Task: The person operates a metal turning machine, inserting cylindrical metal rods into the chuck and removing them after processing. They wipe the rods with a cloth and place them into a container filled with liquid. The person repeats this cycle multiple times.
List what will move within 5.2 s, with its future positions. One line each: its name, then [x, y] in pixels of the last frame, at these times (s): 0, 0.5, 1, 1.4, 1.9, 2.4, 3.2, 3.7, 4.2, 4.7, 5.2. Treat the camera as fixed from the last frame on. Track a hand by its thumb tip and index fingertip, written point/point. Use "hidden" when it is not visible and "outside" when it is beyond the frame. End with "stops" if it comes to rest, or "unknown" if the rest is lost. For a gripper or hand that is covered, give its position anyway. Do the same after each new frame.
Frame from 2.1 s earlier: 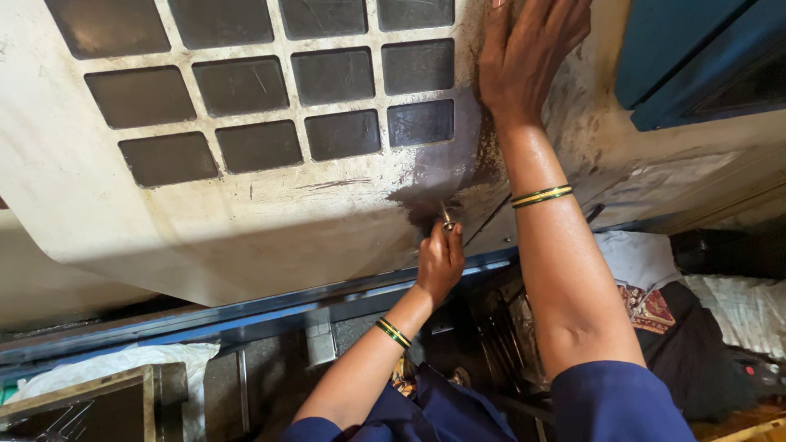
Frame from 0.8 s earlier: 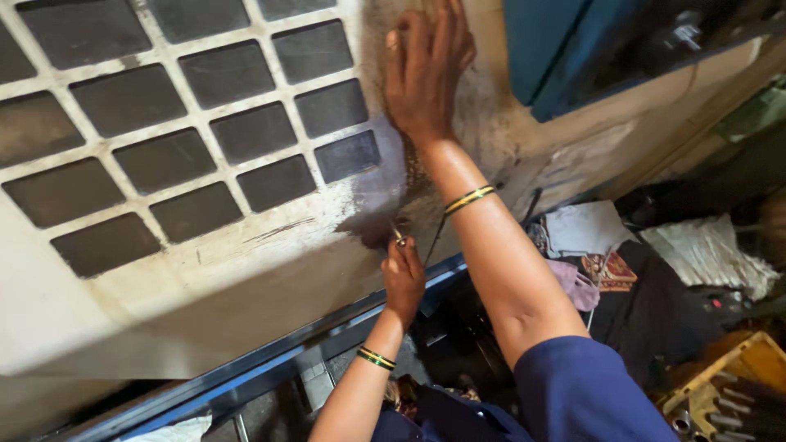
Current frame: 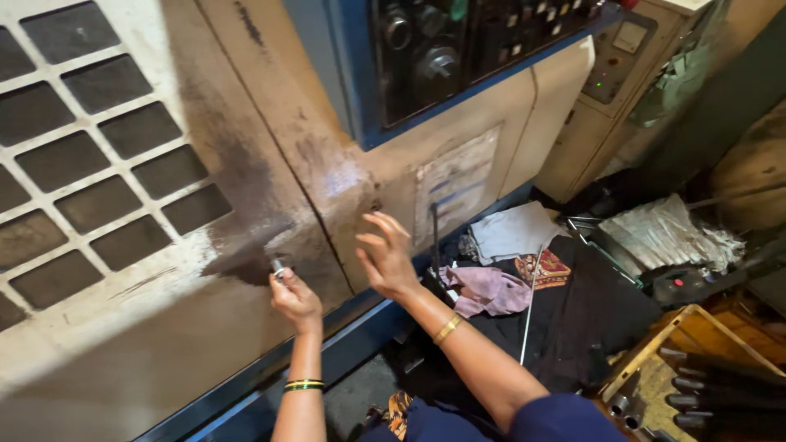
cream sliding machine door with window grid: [123, 233] [169, 244] [173, 244] [156, 259] [97, 284] outside outside outside outside outside outside
left hand: [287, 268]/[289, 273] [277, 264]/[281, 272] [275, 257]/[283, 266] [275, 260]/[276, 266] [258, 276]/[268, 284] [145, 350]/[160, 354] outside outside outside outside outside
right hand: [361, 252]/[363, 236] [525, 333]/[530, 318] [569, 370]/[571, 358] [546, 346]/[545, 340] [473, 312]/[472, 306] [351, 323]/[349, 321] [179, 224]/[166, 206] [181, 227]/[172, 209] [179, 222]/[170, 213] [170, 214]/[167, 213] [171, 214]/[168, 213]

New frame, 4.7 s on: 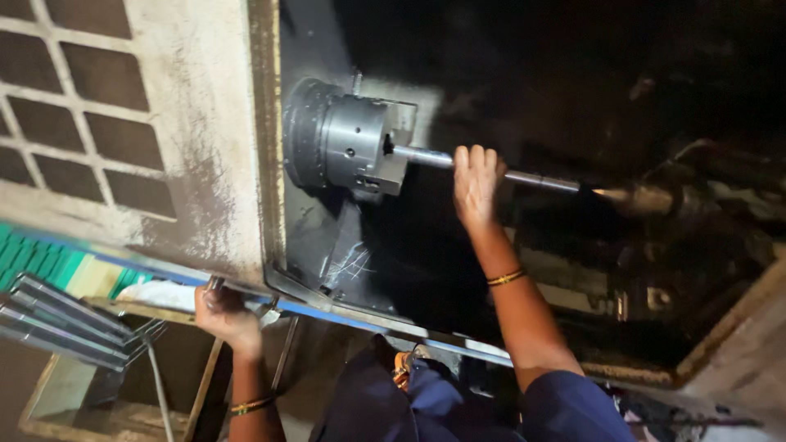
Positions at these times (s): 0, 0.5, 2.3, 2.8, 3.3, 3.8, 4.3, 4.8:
cream sliding machine door with window grid: [129, 153] [128, 153] hidden hidden hidden hidden hidden [168, 202]
shiny machined metal rod: [484, 169] [484, 168] outside outside outside stops
right hand: [462, 165]/[461, 162] [463, 165]/[461, 162] outside outside outside outside outside outside/[531, 439]

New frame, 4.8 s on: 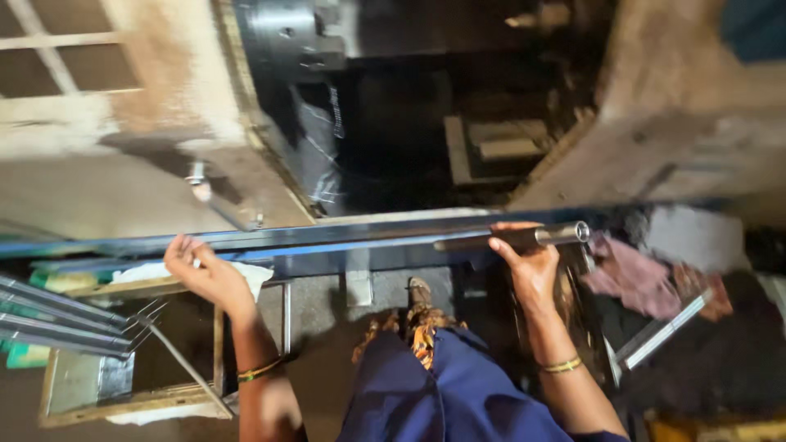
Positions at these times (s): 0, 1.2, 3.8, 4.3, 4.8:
cream sliding machine door with window grid: [117, 110] [42, 68] [204, 177] [183, 131] [272, 85]
dark metal rod with shiny ends: [516, 238] [415, 47] hidden hidden hidden
left hand: [195, 244]/[180, 236] [184, 213]/[210, 217] [166, 181]/[191, 184] [212, 168]/[233, 173] [364, 160]/[372, 168]
right hand: [492, 243]/[508, 229] [431, 38]/[423, 36] unknown

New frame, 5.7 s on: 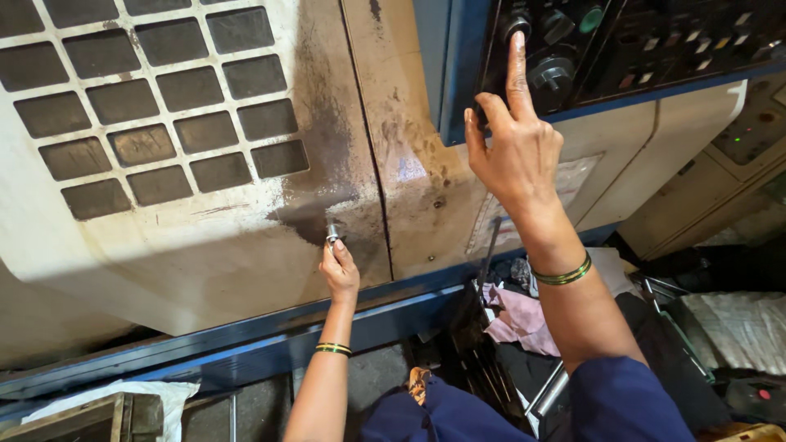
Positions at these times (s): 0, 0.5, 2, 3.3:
cream sliding machine door with window grid: [184, 166] [273, 212] [394, 244] [394, 244]
shiny machined metal rod: [553, 393] [553, 393] [581, 362] [539, 317]
left hand: [339, 238]/[342, 247] [337, 250]/[341, 253] [554, 363]/[551, 398] [504, 378]/[493, 355]
right hand: [472, 112]/[481, 106] [562, 147]/[569, 151] [567, 364]/[598, 355] [517, 323]/[549, 307]

